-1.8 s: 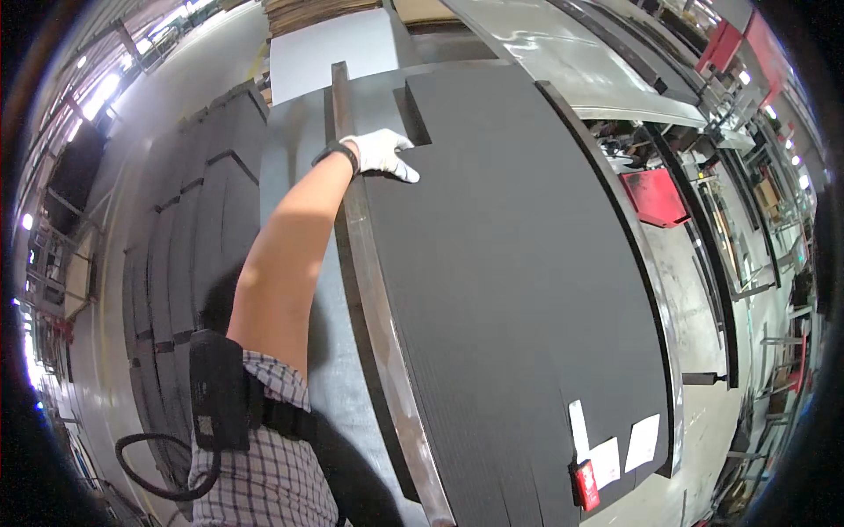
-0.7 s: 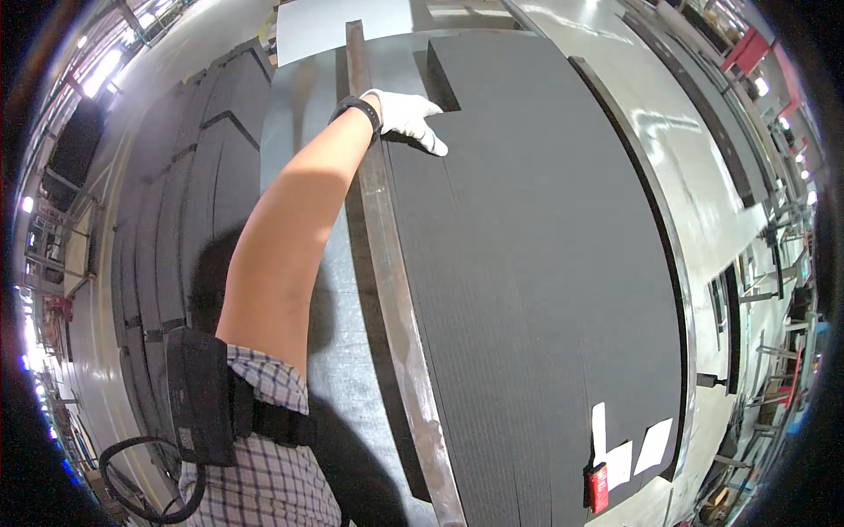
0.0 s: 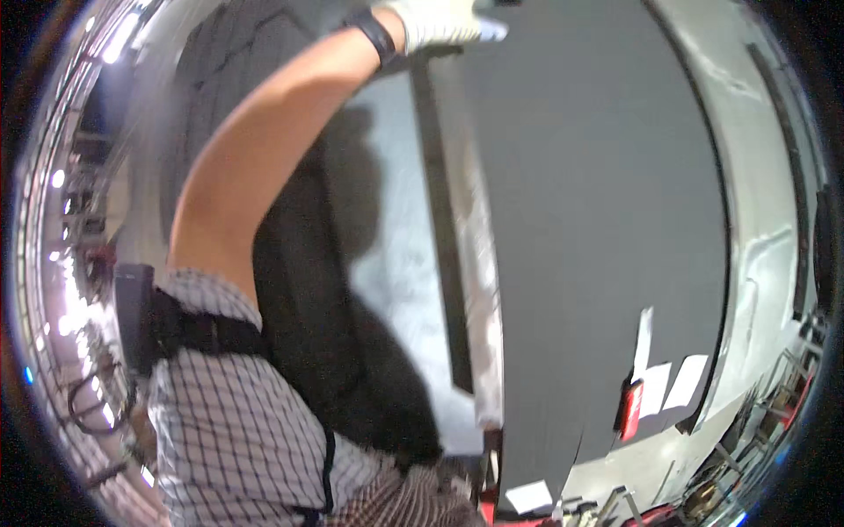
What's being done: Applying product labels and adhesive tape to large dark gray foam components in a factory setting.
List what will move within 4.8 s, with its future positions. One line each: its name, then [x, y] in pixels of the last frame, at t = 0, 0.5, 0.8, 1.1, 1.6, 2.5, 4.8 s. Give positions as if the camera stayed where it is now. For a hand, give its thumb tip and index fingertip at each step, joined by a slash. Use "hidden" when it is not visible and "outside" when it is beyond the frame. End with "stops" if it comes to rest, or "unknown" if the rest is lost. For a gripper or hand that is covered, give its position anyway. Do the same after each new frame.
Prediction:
dark gray foam strip bundle: [534, 263] [549, 351] [549, 351] [549, 351] [549, 351] [549, 351] [542, 412]
roll of black tape: hidden [283, 391] [440, 495] outside [538, 525] outside [585, 445]
left hand: [494, 33]/outside [310, 413]/[287, 394] [414, 508]/[417, 498] outside outside outside [529, 489]/[533, 467]
right hand: [576, 521]/[563, 510] [641, 481]/[643, 465] [569, 520]/[575, 507] outside outside outside [578, 440]/[578, 435]

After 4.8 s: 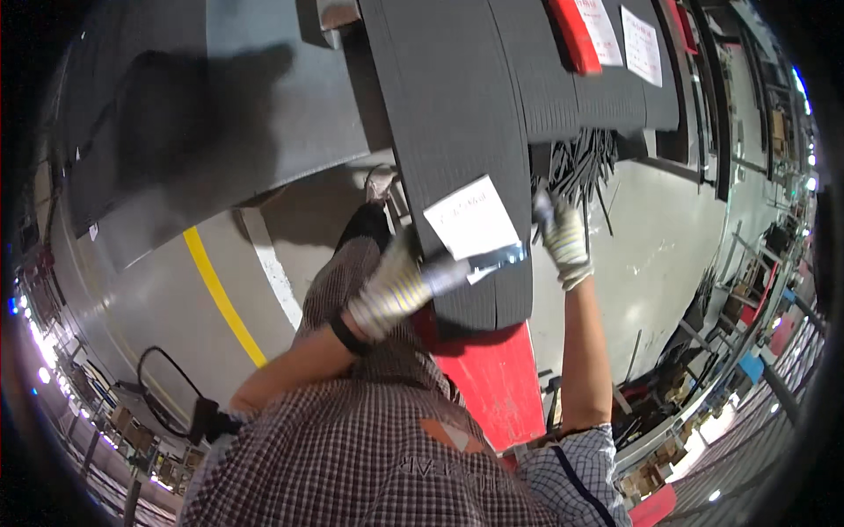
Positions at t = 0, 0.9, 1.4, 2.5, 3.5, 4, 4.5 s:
dark gray foam strip bundle: [455, 132] [462, 190] [476, 163] [473, 200] [502, 225] [480, 206] [473, 204]
roll of black tape: [545, 213] [576, 269] hidden [543, 187] [574, 228] [399, 251] [414, 255]
left hand: [467, 255]/[465, 222] [388, 323]/[376, 318] [455, 242]/[457, 234] [433, 193]/[443, 175] [430, 228]/[428, 230] [413, 250]/[416, 238] [386, 278]/[377, 259]
right hand: [531, 201]/[529, 201] [558, 289]/[565, 263] [431, 297]/[486, 224] [528, 203]/[527, 184] [555, 239]/[560, 224] [441, 284]/[488, 218] [378, 329]/[383, 293]

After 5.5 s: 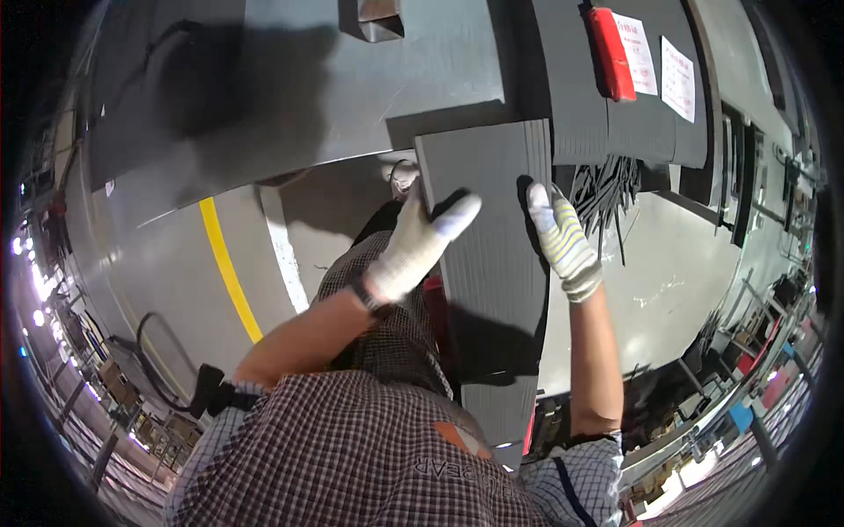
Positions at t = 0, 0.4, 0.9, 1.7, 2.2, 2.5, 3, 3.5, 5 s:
dark gray foam strip bundle: [493, 296] [503, 324] [503, 324] [482, 287] [519, 281] [492, 334] [491, 341] [439, 345] [80, 138]
roll of black tape: [554, 204] [577, 241] [586, 254] [540, 267] [492, 280] [574, 264] [556, 324] hidden [89, 243]
left hand: [465, 208]/[463, 206] [449, 284]/[429, 245] [428, 294]/[425, 285] [472, 259]/[478, 245] [495, 232]/[507, 205] [515, 241]/[513, 212] [451, 279]/[427, 222] [345, 277]/[422, 272] [91, 136]/[85, 115]
right hand: [527, 206]/[525, 192] [550, 267]/[567, 233] [565, 268]/[574, 257] [443, 314]/[507, 261] [455, 333]/[466, 301] [549, 282]/[543, 271] [520, 348]/[554, 307] [462, 484]/[488, 446] [90, 292]/[78, 238]

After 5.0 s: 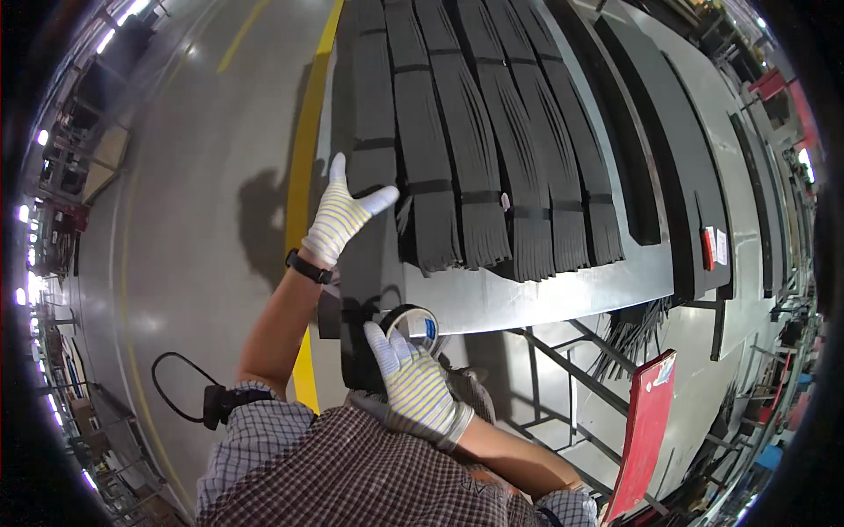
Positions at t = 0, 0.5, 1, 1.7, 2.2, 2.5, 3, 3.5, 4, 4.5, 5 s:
dark gray foam strip bundle: [369, 184] [353, 139] [490, 123] [490, 123] [490, 123] [490, 123] hidden hidden hidden hidden hidden
dark gray foam strip bundle: [686, 158] [686, 158] [686, 158] [686, 158] [686, 158] [686, 158] [686, 158] [686, 158] [686, 158] [686, 158] [673, 200]
roll of black tape: [410, 332] [490, 354] [611, 386] [644, 422] [671, 404] [724, 316] [725, 259] [703, 274] [680, 280] [690, 379] [664, 404]
red-handled knife: [705, 240] [705, 240] [705, 240] [705, 240] [705, 240] [705, 240] [712, 247] [690, 267] [644, 263] stops
long rusty metal bar: [636, 119] [636, 119] [636, 119] [632, 148] [657, 179] [670, 187] [690, 199] stops
red-topped metal stand: [644, 435] [644, 435] [644, 435] [618, 420] [647, 411] [684, 392] [684, 392] [684, 392] [684, 392] [684, 392] [652, 408]
left hand: [388, 197]/[342, 155] [376, 115]/[343, 74] [619, 177]/[622, 122] [613, 219]/[609, 198] [635, 238]/[632, 212] [644, 239]/[642, 214] [667, 314]/[660, 303] [670, 309]/[665, 307] [651, 304]/[647, 299] [684, 281]/[673, 287] [691, 271]/[670, 282]
right hand: [355, 392]/[377, 318] [448, 401]/[463, 348] [587, 405]/[602, 381] [646, 414]/[640, 421] [668, 398]/[666, 403] [711, 326]/[715, 320] [709, 264]/[717, 248] [693, 298]/[698, 280] [674, 314]/[677, 288] [680, 376]/[682, 373] [667, 399]/[662, 412]

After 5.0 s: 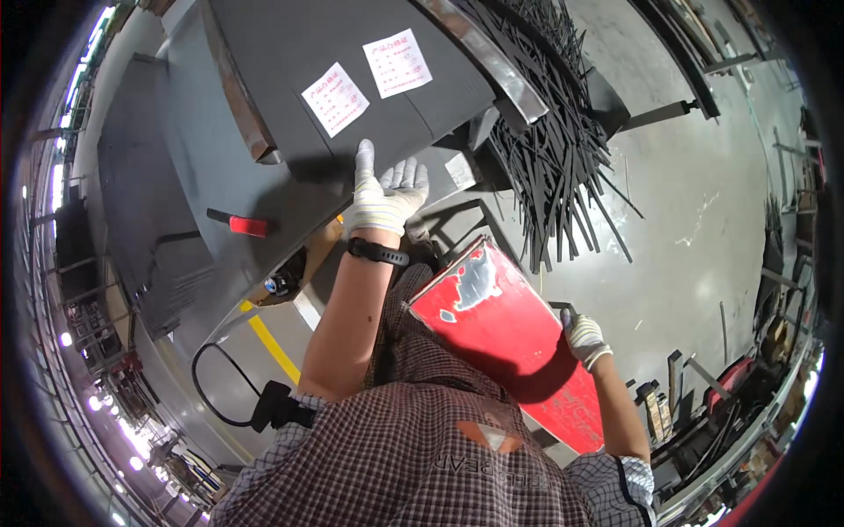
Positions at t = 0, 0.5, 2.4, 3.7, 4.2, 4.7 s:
dark gray foam strip bundle: [316, 66] [313, 61] [430, 150] [418, 160] [443, 206] [419, 205]
roll of black tape: [564, 318] [595, 155] [534, 176] [529, 203] [524, 230] [442, 302]
red-topped metal stand: [508, 343] [527, 342] stops
left hand: [364, 140]/[396, 160] [356, 140]/[386, 164] [418, 287]/[413, 288] [464, 267]/[453, 241] [452, 272]/[449, 256] [416, 334]/[406, 334]
right hand: [562, 311]/[570, 329] [551, 188]/[560, 176] [536, 191]/[540, 187] [527, 207]/[520, 202] [507, 221]/[529, 223] [463, 334]/[445, 323]

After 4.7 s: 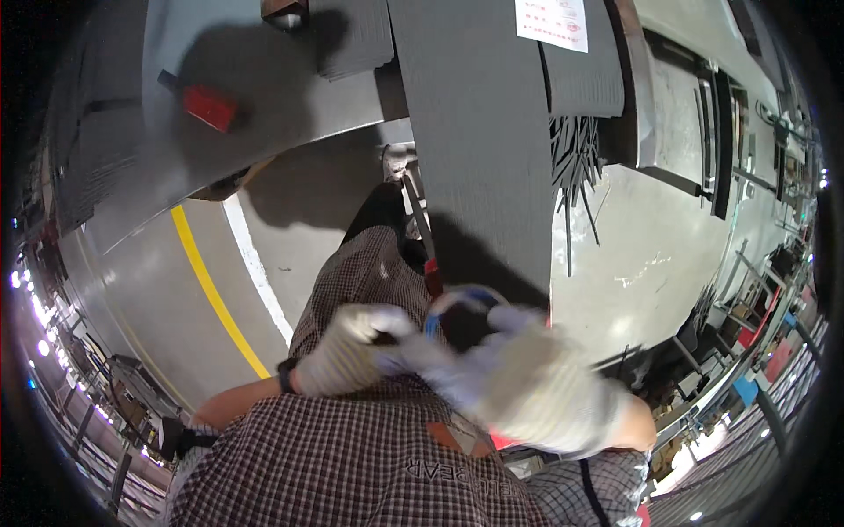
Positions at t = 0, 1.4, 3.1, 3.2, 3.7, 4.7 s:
dark gray foam strip bundle: [481, 184] [497, 185] [494, 188] [488, 191] [486, 202] [498, 308]
roll of black tape: [468, 320] hidden [388, 245] [386, 291] [593, 229] [588, 213]
left hand: [418, 344]/[404, 339] [492, 293]/[461, 229] [416, 251]/[421, 233] [392, 282]/[406, 261] [484, 293]/[464, 239] [454, 259]/[441, 225]
right hand: [487, 370]/[464, 347] [543, 229]/[545, 226] [451, 277]/[501, 211] [455, 274]/[500, 210] [573, 238]/[571, 228] [551, 249]/[560, 208]

